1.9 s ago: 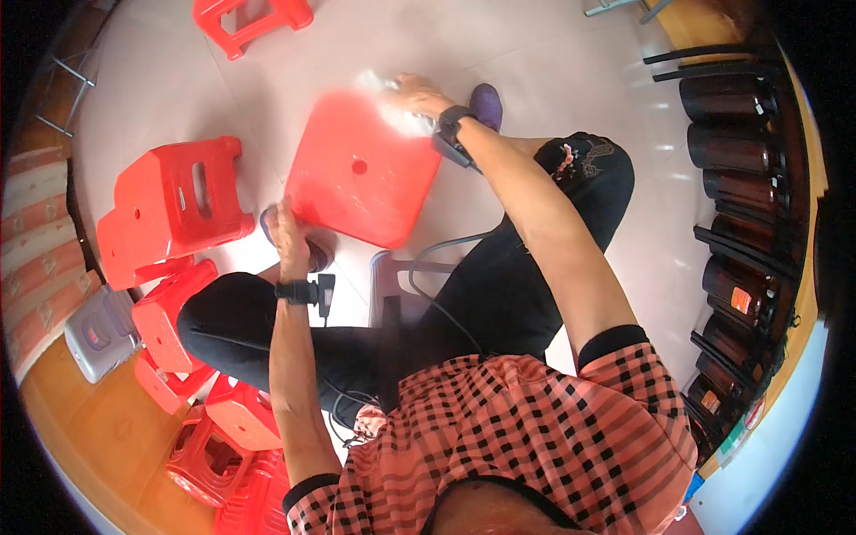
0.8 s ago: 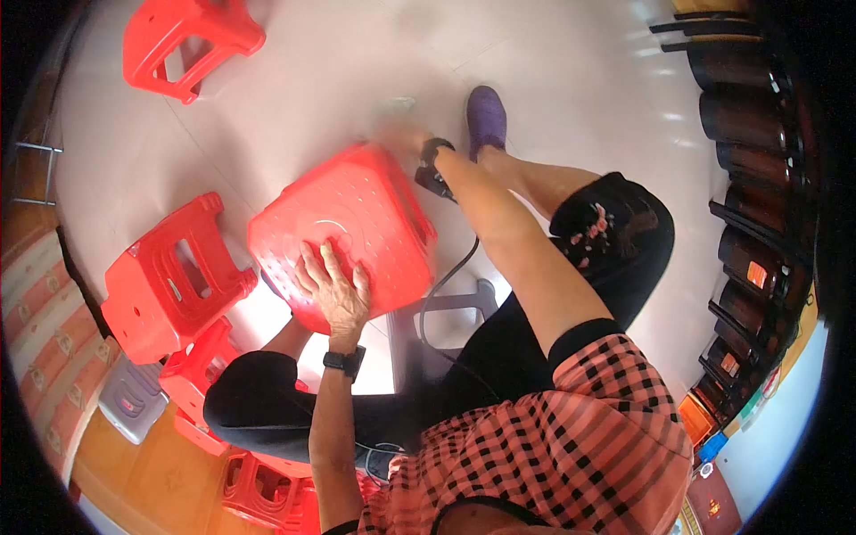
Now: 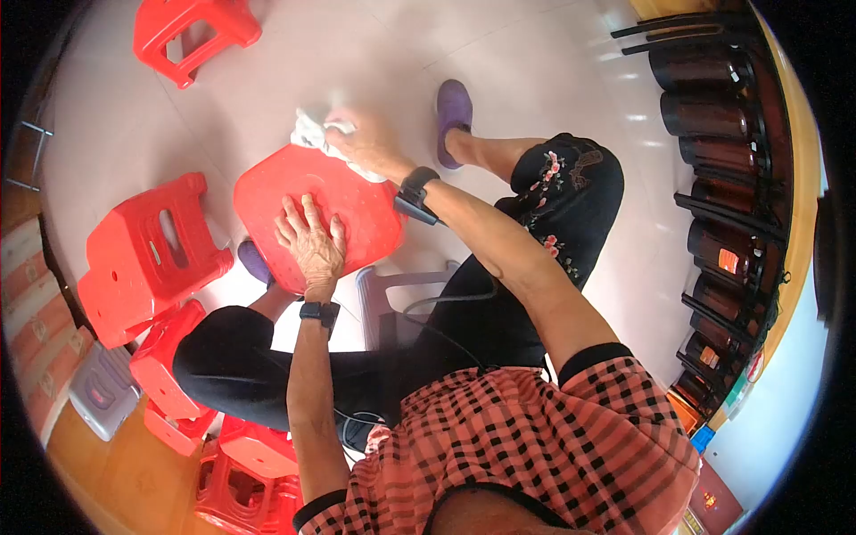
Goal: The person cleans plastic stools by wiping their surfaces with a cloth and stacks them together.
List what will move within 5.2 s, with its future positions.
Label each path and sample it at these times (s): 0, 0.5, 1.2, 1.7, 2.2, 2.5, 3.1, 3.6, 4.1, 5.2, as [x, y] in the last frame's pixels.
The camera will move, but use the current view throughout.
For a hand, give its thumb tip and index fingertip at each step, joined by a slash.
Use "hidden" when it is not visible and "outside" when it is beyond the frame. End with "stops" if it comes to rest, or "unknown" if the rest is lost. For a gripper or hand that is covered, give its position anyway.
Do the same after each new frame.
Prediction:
white striped cloth: [325, 138] [348, 138] [375, 138] [329, 125] [418, 168] [419, 177] [333, 124] [326, 127] [330, 170] [332, 150]
red plastic stool: [318, 217] [319, 201] [313, 202] [304, 199] [318, 195] [320, 208] [318, 190] [314, 209] [305, 220] [321, 209]
left hand: [335, 217]/[305, 194] [334, 219]/[305, 196] [318, 220]/[287, 198] [263, 251]/[259, 249] [253, 193]/[220, 192] [336, 214]/[301, 190] [348, 226]/[313, 199] [345, 227]/[313, 200] [326, 230]/[296, 207] [267, 240]/[273, 226]
right hand: [330, 134]/[332, 124] [362, 118]/[366, 110] [363, 118]/[359, 130] [309, 118]/[314, 99] [389, 151]/[396, 166] [394, 156]/[397, 168] [341, 119]/[348, 120] [322, 116]/[325, 118] [349, 194]/[343, 177] [351, 174]/[348, 151]

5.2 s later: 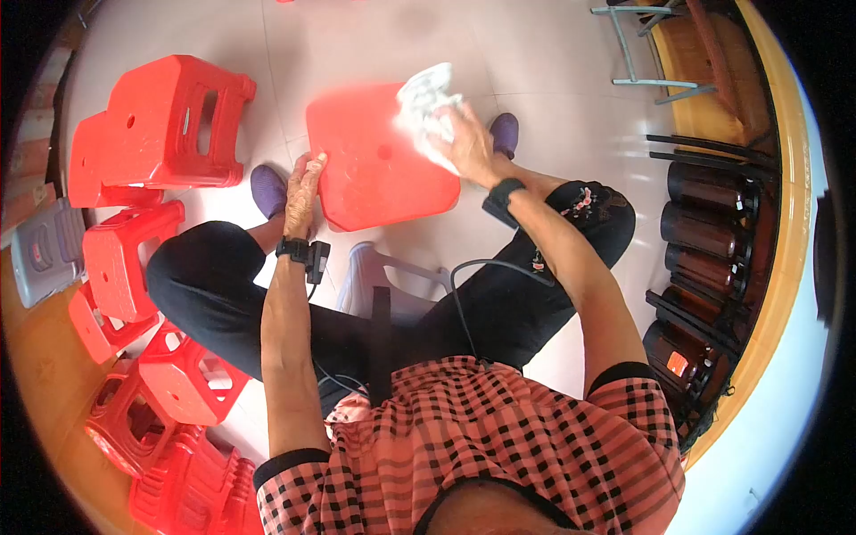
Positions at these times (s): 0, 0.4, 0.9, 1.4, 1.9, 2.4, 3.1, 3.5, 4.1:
white striped cloth: [427, 110] [331, 100] [415, 196] [474, 186] [476, 133] [445, 140] [437, 151] stops
red plastic stool: [381, 156] [383, 157] [377, 151] [383, 151] [329, 65] [160, 10] [141, 111] [157, 114] [171, 112]
left hand: [321, 157]/[323, 152] [294, 156]/[316, 154] [332, 165]/[329, 159] [336, 171]/[337, 164] [331, 62]/[327, 57] [84, 54]/[92, 45] [75, 182]/[88, 168] [100, 169]/[111, 173] [164, 29]/[188, 15]
right hand: [432, 137]/[438, 117] [334, 116]/[337, 94] [448, 213]/[430, 195] [466, 163]/[460, 169] [490, 108]/[476, 104] [454, 113]/[437, 109] [441, 126]/[427, 123] stops

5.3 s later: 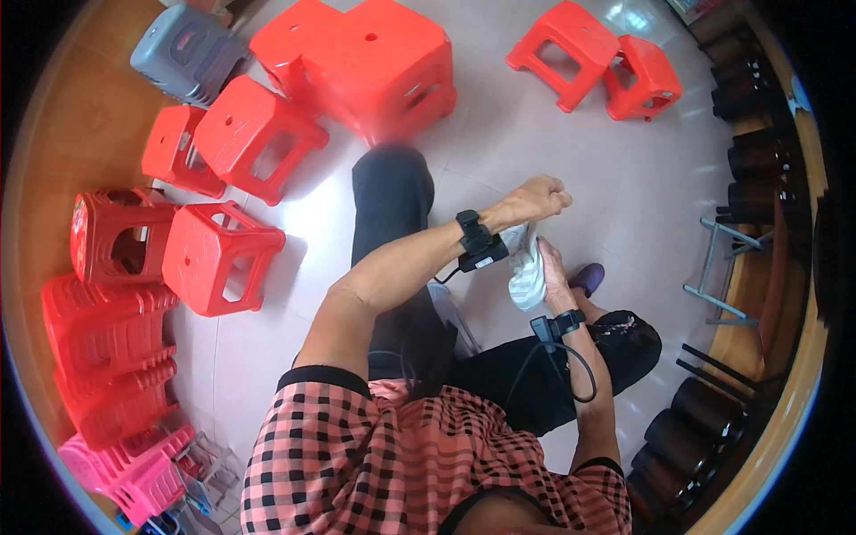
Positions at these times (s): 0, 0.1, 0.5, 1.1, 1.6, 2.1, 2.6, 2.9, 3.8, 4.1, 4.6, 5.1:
white striped cloth: [526, 270] [526, 268] [533, 263] [522, 274] [521, 278] [524, 278] [505, 285] [603, 258] [587, 203] [597, 216] [600, 253] [685, 218]
small grey-blue plastic stool: [455, 321] [455, 321] [455, 321] [455, 321] [455, 321] [455, 321] [455, 321] [455, 321] [455, 321] [457, 339] [467, 337] [393, 389]
left hand: [569, 199]/[562, 205] [569, 196]/[563, 204] [574, 192]/[568, 198] [563, 227]/[556, 220] [569, 217]/[562, 211] [572, 211]/[564, 204] [548, 174]/[543, 170] [532, 174]/[525, 169] [525, 202]/[526, 192] [526, 284]/[521, 277] [562, 314]/[552, 309] [621, 181]/[610, 181]
right hand: [538, 236]/[525, 240] [539, 240]/[528, 244] [547, 239]/[535, 243] [544, 233]/[528, 236] [537, 240]/[522, 247] [540, 242]/[525, 248] [514, 259]/[501, 262] [619, 238]/[608, 236] [605, 191]/[587, 188] [613, 203]/[599, 200] [608, 241]/[598, 239] [686, 201]/[679, 198]

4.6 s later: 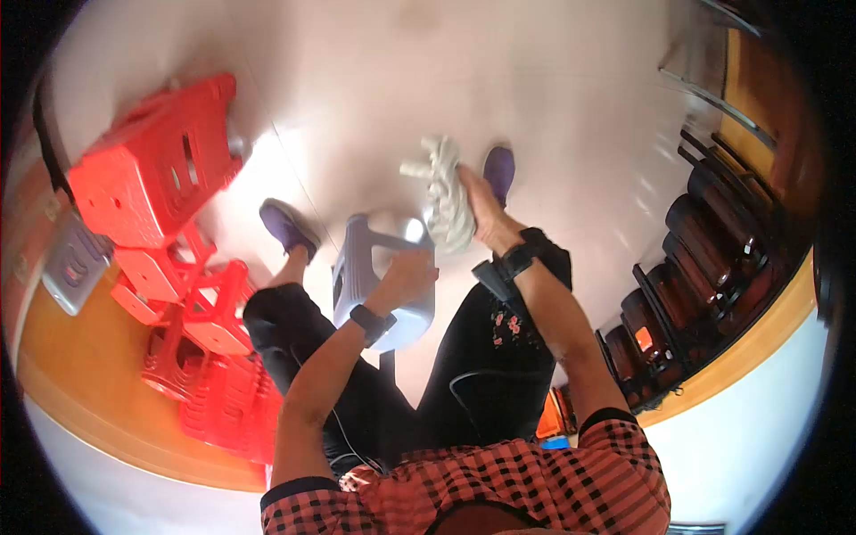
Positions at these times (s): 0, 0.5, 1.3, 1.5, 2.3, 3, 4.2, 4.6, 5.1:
white striped cloth: [443, 194] [571, 118] hidden hidden hidden hidden [150, 412] [156, 433] [123, 364]
red plastic stool: outside outside outside outside outside [253, 434] [247, 427] [232, 423] [202, 389]
red plastic stool: outside outside hidden hidden hidden [69, 232] [160, 325] [146, 346] [104, 283]
left hand: [430, 271]/[424, 259] [391, 139]/[386, 127] outside outside outside [302, 517]/[305, 478] [250, 477]/[254, 468] [219, 447]/[225, 447] [196, 406]/[201, 410]
right hand: [455, 162]/[436, 171] [575, 70]/[552, 75] unknown

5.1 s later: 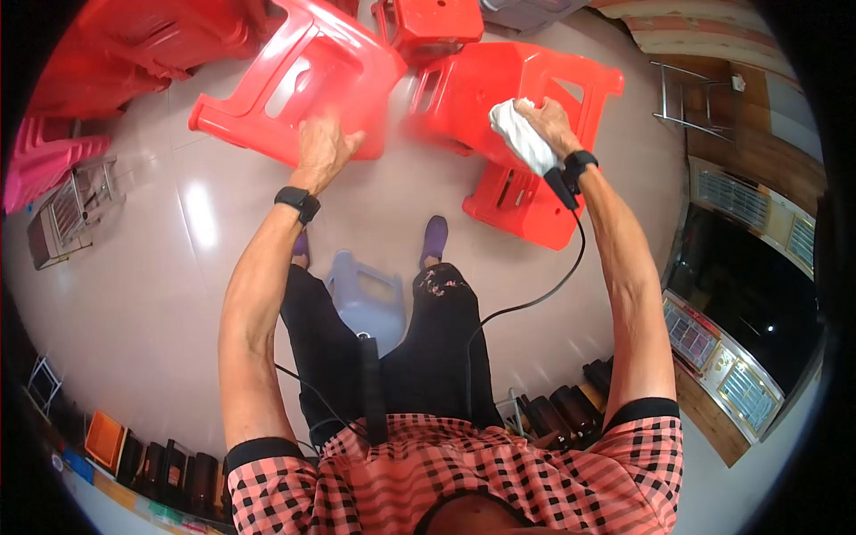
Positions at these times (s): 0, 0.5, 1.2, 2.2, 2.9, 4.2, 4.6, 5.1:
white striped cloth: [523, 136] [495, 120] [401, 251] [427, 220] [428, 207] [402, 284] [403, 280] [399, 268]
red plastic stool: [305, 87] [303, 114] [269, 151] [269, 151] [269, 151] [285, 153] [291, 238] [342, 219]
red plastic stool: [522, 100] [520, 112] [515, 135] stops
left hand: [360, 133]/[333, 121] [365, 147]/[347, 111] [403, 295]/[400, 282] [389, 275]/[385, 265] [412, 278]/[411, 272] [305, 245]/[280, 230] [296, 318]/[285, 304] [325, 259]/[330, 251]
right hand: [517, 103]/[534, 113] [484, 94]/[502, 97] [416, 229]/[410, 227] [438, 202]/[426, 202] [444, 193]/[420, 186] [421, 267]/[400, 267] [418, 265]/[402, 266] [415, 254]/[397, 253]

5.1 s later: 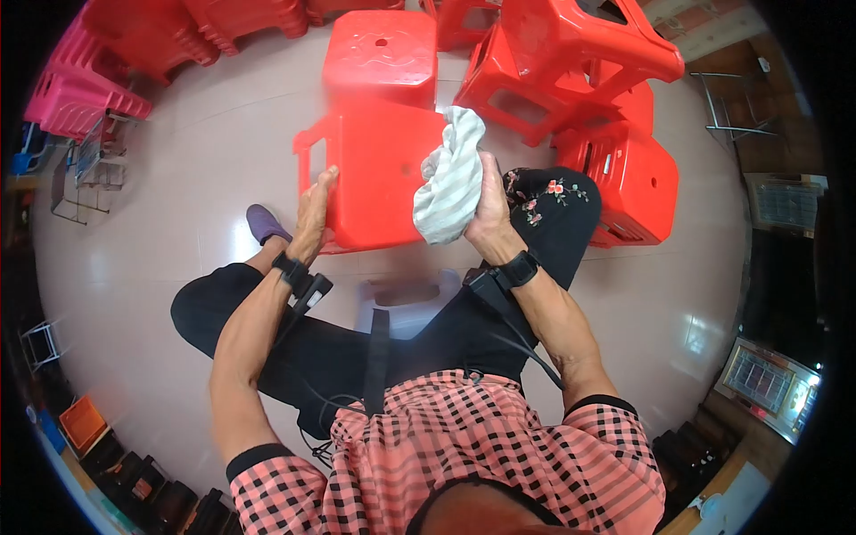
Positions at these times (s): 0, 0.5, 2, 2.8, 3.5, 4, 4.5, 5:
white striped cloth: [449, 177] [449, 171] [341, 177] [455, 197] [454, 140] [424, 92] [421, 172] [351, 140]
red plastic stool: [374, 177] [387, 175] [391, 175] [389, 176] [371, 184] [395, 201] [373, 197] [380, 198]
left hand: [331, 170]/[344, 176] [317, 168]/[330, 182] [317, 159]/[334, 161] [342, 163]/[349, 171] [400, 213]/[384, 211] [419, 255]/[404, 235] [405, 232]/[394, 217] [415, 255]/[402, 232]
right hand: [476, 148]/[447, 144] [466, 144]/[451, 145] [361, 189]/[345, 178] [462, 178]/[468, 187] [460, 131]/[456, 123] [417, 86]/[422, 58] [443, 195]/[423, 173] [345, 152]/[346, 126]

